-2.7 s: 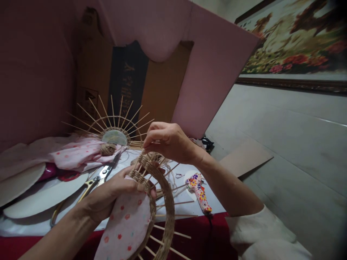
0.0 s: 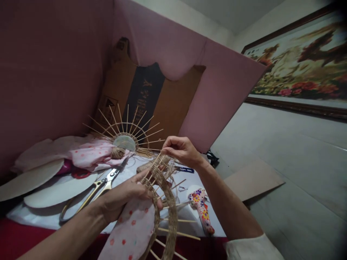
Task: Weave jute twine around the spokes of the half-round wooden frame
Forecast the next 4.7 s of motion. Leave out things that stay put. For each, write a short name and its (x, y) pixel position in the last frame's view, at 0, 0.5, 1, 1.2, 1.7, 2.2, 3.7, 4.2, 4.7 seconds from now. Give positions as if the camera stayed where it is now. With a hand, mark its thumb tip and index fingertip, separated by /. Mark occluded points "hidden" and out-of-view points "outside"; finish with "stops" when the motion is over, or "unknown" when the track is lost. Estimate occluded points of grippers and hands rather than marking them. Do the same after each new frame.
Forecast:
half-round spoked frame with pink dotted fabric: (148, 222) (146, 229) (148, 230) (148, 225) (150, 225) (148, 222) (147, 223) (149, 220) (148, 219)
jute twine strand: (162, 155) (146, 162) (152, 157) (162, 158) (169, 159) (165, 158) (164, 171) (173, 162) (169, 172)
left hand: (151, 197)/(163, 168) (152, 198)/(161, 168) (155, 200)/(164, 170) (155, 198)/(161, 166) (159, 196)/(161, 163) (156, 193)/(158, 163) (152, 190)/(154, 159) (154, 190)/(158, 161) (155, 189)/(159, 161)
right hand: (160, 150)/(165, 153) (140, 160)/(145, 158) (150, 159)/(156, 157) (160, 160)/(165, 160) (168, 159)/(172, 160) (162, 156)/(167, 158) (165, 175)/(165, 175) (172, 162)/(174, 163) (173, 172)/(172, 176)

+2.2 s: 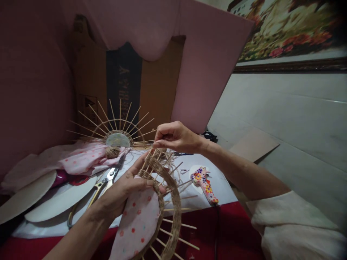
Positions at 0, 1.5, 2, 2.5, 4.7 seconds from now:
half-round spoked frame with pink dotted fabric: (152, 211) (150, 212) (152, 209) (151, 209) (154, 137)
jute twine strand: (155, 148) (159, 161) (166, 149) (163, 161) (163, 179)
right hand: (151, 147)/(159, 147) (160, 164)/(161, 164) (166, 150)/(169, 150) (167, 160)/(167, 163) (164, 149)/(160, 149)

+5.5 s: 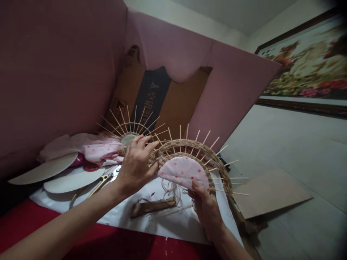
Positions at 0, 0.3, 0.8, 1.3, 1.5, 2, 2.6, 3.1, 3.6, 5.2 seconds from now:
half-round spoked frame with pink dotted fabric: (178, 162) (181, 167) (177, 170) (176, 171) (174, 172) (174, 171) (177, 170) (176, 171) (175, 171) (173, 173)
jute twine strand: (158, 148) (153, 152) (149, 157) (147, 159) (147, 159) (147, 157) (147, 157) (148, 156) (148, 156) (147, 161)
left hand: (156, 160)/(161, 144) (152, 162)/(157, 148) (147, 164)/(152, 155) (148, 163)/(148, 156) (147, 162)/(148, 156) (147, 161)/(149, 150) (146, 160)/(149, 145) (145, 165)/(151, 147) (144, 165)/(150, 147) (147, 164)/(147, 163)

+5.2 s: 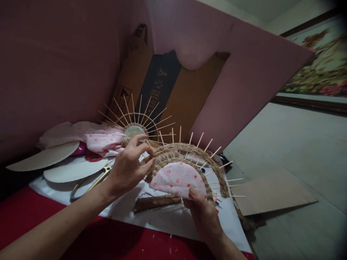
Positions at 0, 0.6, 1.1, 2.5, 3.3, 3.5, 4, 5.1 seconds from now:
half-round spoked frame with pink dotted fabric: (179, 168) (179, 169) (180, 169) (192, 159) (196, 159) stops
jute twine strand: (152, 155) (153, 153) (153, 153) (153, 155) (162, 158) (161, 159) (155, 159) (158, 163)
left hand: (152, 157)/(152, 156) (151, 155)/(152, 153) (153, 154)/(154, 151) (146, 158)/(153, 159) (161, 159)/(165, 160) (164, 160)/(162, 165) (152, 160)/(154, 164) (161, 163)/(157, 166)
right hand: (191, 188)/(187, 186) (189, 189)/(189, 196) (192, 187)/(193, 197) (202, 177)/(200, 183) (204, 177)/(203, 180) (204, 178)/(203, 180) stops

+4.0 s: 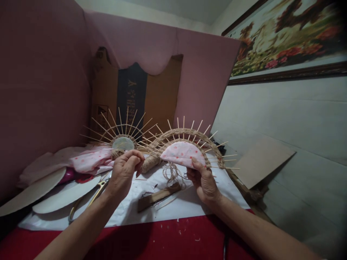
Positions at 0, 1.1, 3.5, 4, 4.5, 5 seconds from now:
half-round spoked frame with pink dotted fabric: (183, 147) (182, 147) (164, 155) (147, 145) (145, 147) (143, 149)
floral hot glue gun: (208, 180) (208, 180) (208, 180) (208, 180) (208, 184) (233, 182)
left hand: (142, 160)/(144, 161) (151, 160)/(149, 164) (136, 151)/(136, 146) (127, 147)/(128, 140) unknown

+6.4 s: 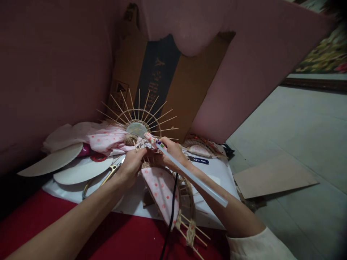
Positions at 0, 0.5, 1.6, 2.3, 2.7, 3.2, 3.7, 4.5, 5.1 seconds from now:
floral hot glue gun: (153, 142) (154, 143) (179, 159) (177, 158) (176, 158) (175, 158) (174, 158) (174, 158) (177, 157)
left hand: (153, 149)/(156, 150) (156, 155)/(158, 152) (159, 155)/(157, 154) (157, 157)/(157, 153) stops
right hand: (156, 151)/(155, 148) (157, 153)/(156, 148) (171, 166)/(174, 175) (169, 167)/(176, 177) (169, 166)/(175, 179) (169, 166)/(175, 179) (169, 166)/(174, 179) (169, 166)/(174, 179) (171, 165)/(179, 180)

